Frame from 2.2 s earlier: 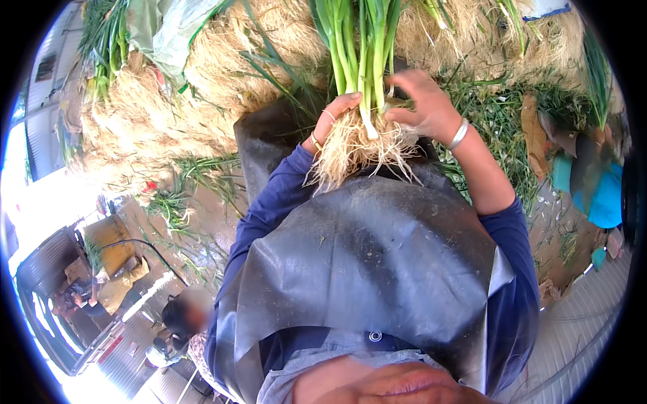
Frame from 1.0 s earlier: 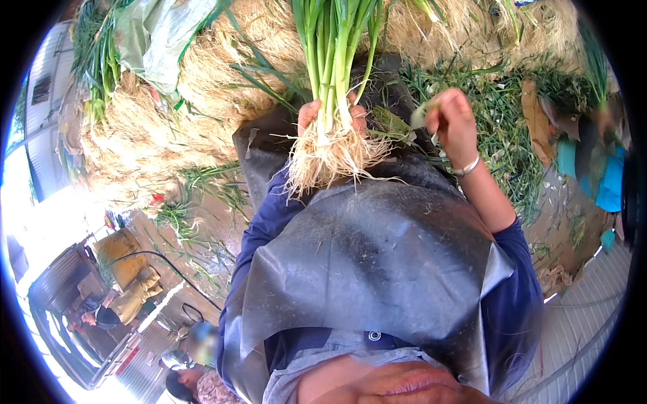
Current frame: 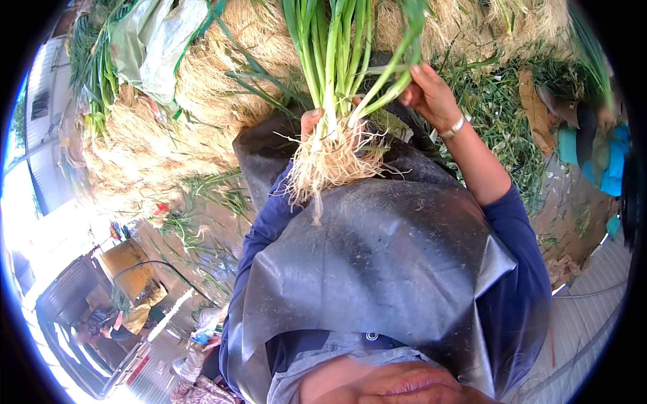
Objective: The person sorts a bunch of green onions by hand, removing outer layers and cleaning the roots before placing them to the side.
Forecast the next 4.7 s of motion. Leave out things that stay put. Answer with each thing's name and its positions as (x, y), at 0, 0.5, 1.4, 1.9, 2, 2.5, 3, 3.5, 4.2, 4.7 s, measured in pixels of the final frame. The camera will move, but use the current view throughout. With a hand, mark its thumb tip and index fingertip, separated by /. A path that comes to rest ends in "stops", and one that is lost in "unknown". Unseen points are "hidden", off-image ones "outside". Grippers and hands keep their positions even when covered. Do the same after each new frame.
bunch of green onions: (336, 89) (340, 89) (321, 76) (235, 167) (174, 164) (274, 70) (256, 75) (317, 77) (313, 71) (285, 62)
thin green onion: hidden hidden hidden hidden hidden hidden outside (373, 62) (421, 70) (493, 3)
left hand: (320, 107)/(360, 101) (321, 111)/(358, 103) (312, 108)/(349, 93) (264, 277)/(275, 206) (216, 233)/(218, 185) (293, 115)/(316, 97) (267, 119)/(304, 83) (348, 112)/(363, 102) (335, 107)/(361, 95) (301, 119)/(327, 89)
right hand: (411, 66)/(403, 70) (366, 88)/(375, 89) (437, 149)/(426, 130) unknown

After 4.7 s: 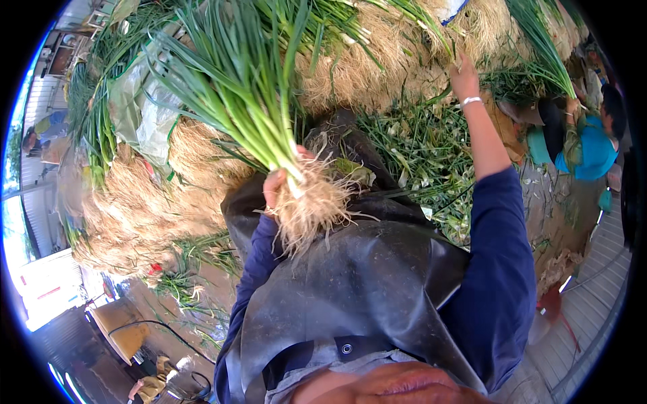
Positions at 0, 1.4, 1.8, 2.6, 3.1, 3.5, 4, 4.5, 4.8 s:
bunch of green onions: (265, 126) (290, 123) (273, 112) (309, 128) (317, 129) (323, 123) (319, 121) (245, 125) (265, 125)
few loose green onions: hidden hidden hidden hidden hidden hidden (413, 15) outside (356, 41)
peeled onion leaf: hidden hidden hidden (393, 164) (404, 150) hidden hidden hidden hidden
left hand: (280, 173)/(300, 147) (306, 178)/(335, 162) (292, 168)/(316, 147) (325, 160)/(345, 150) (330, 161)/(344, 156) (333, 155)/(352, 149) (333, 160)/(352, 152) (259, 172)/(275, 138) (270, 163)/(292, 135)
right hand: (452, 63)/(462, 51) (424, 35)/(423, 23) (390, 24)/(389, 23) (379, 145)/(378, 150) (405, 155)/(406, 159) (360, 156)/(362, 153) (350, 118)/(351, 115) (383, 24)/(394, 23) (393, 62)/(401, 58)

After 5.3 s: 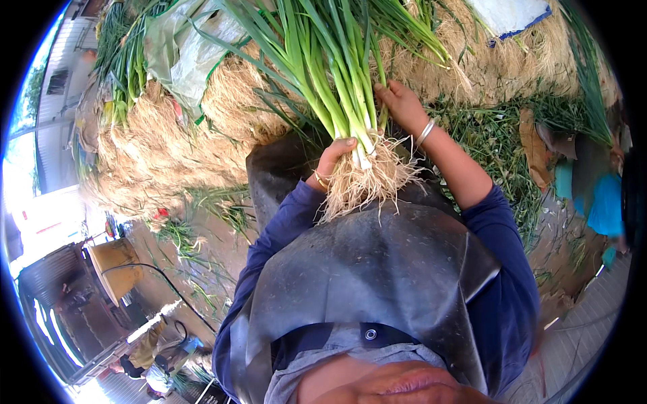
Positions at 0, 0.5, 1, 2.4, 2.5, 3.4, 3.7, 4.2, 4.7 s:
bunch of green onions: (344, 101) (331, 102) (344, 105) (344, 113) (343, 116) (339, 112) (343, 111) (332, 107) (318, 88)
single green onion: (423, 36) (423, 36) (377, 89) (383, 82) (385, 85) hidden hidden hidden hidden
single green onion: hidden hidden (430, 31) (430, 31) (430, 31) (430, 31) (430, 31) (430, 31) (425, 19)
left hand: (353, 141)/(374, 130) (327, 143)/(361, 121) (347, 135)/(371, 124) (339, 141)/(358, 132) (337, 141)/(355, 132) (328, 138)/(354, 126) (326, 132)/(357, 128) (304, 138)/(345, 125) (300, 120)/(341, 107)
right hand: (376, 89)/(378, 95) (462, 128)/(464, 114) (374, 112)/(377, 119) (373, 107)/(374, 102) (375, 107)/(378, 112) (367, 117)/(373, 120) (374, 138)/(382, 136) (480, 180)/(483, 174) (417, 58)/(427, 55)

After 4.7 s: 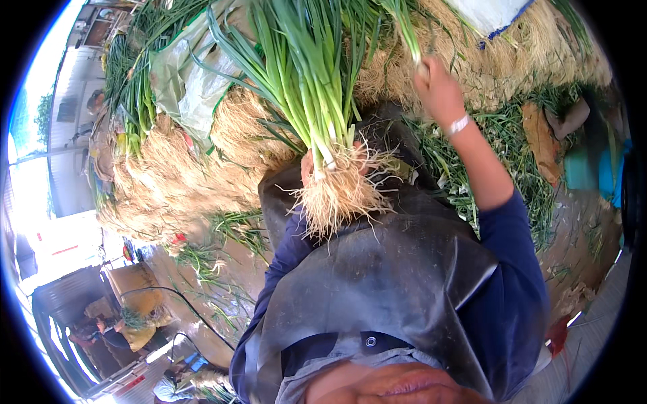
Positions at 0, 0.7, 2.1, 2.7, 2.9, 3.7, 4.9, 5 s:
bunch of green onions: (318, 113) (346, 127) (354, 121) (355, 127) (359, 123) (352, 126) (349, 118) (345, 120)
single green onion: (408, 35) (374, 116) hidden hidden hidden hidden hidden hidden
left hand: (305, 144)/(341, 129) (328, 151)/(356, 140) (351, 146)/(378, 141) (340, 159)/(360, 151) (348, 159)/(363, 149) (351, 160)/(371, 145) (345, 150)/(378, 139) (338, 150)/(372, 138)
right hand: (412, 73)/(422, 69) (412, 165)/(419, 177) (412, 117)/(402, 129) (422, 132)/(424, 146) (391, 91)/(403, 98) (380, 108)/(388, 109) (484, 182)/(487, 180) (463, 133)/(463, 123)

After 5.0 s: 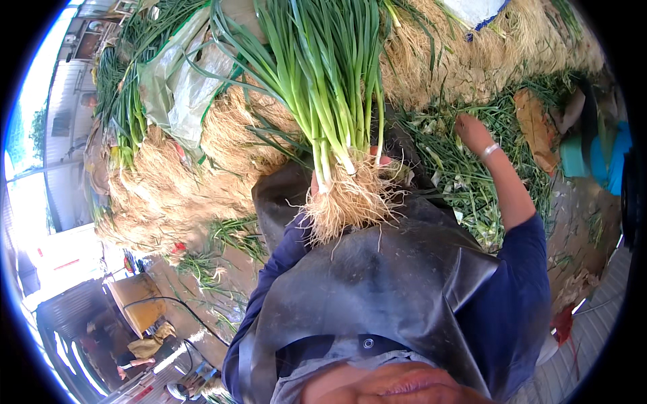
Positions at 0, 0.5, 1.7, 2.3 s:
bunch of green onions: (334, 121) (319, 120) (358, 124) (351, 121)
single green onion: (392, 14) (415, 47) (388, 106) hidden
left hand: (327, 152)/(362, 138) (317, 149)/(352, 135) (346, 157)/(370, 146) (343, 166)/(357, 152)
right hand: (457, 128)/(456, 118) (425, 91)/(424, 86) (434, 137)/(430, 127) (374, 120)/(371, 114)

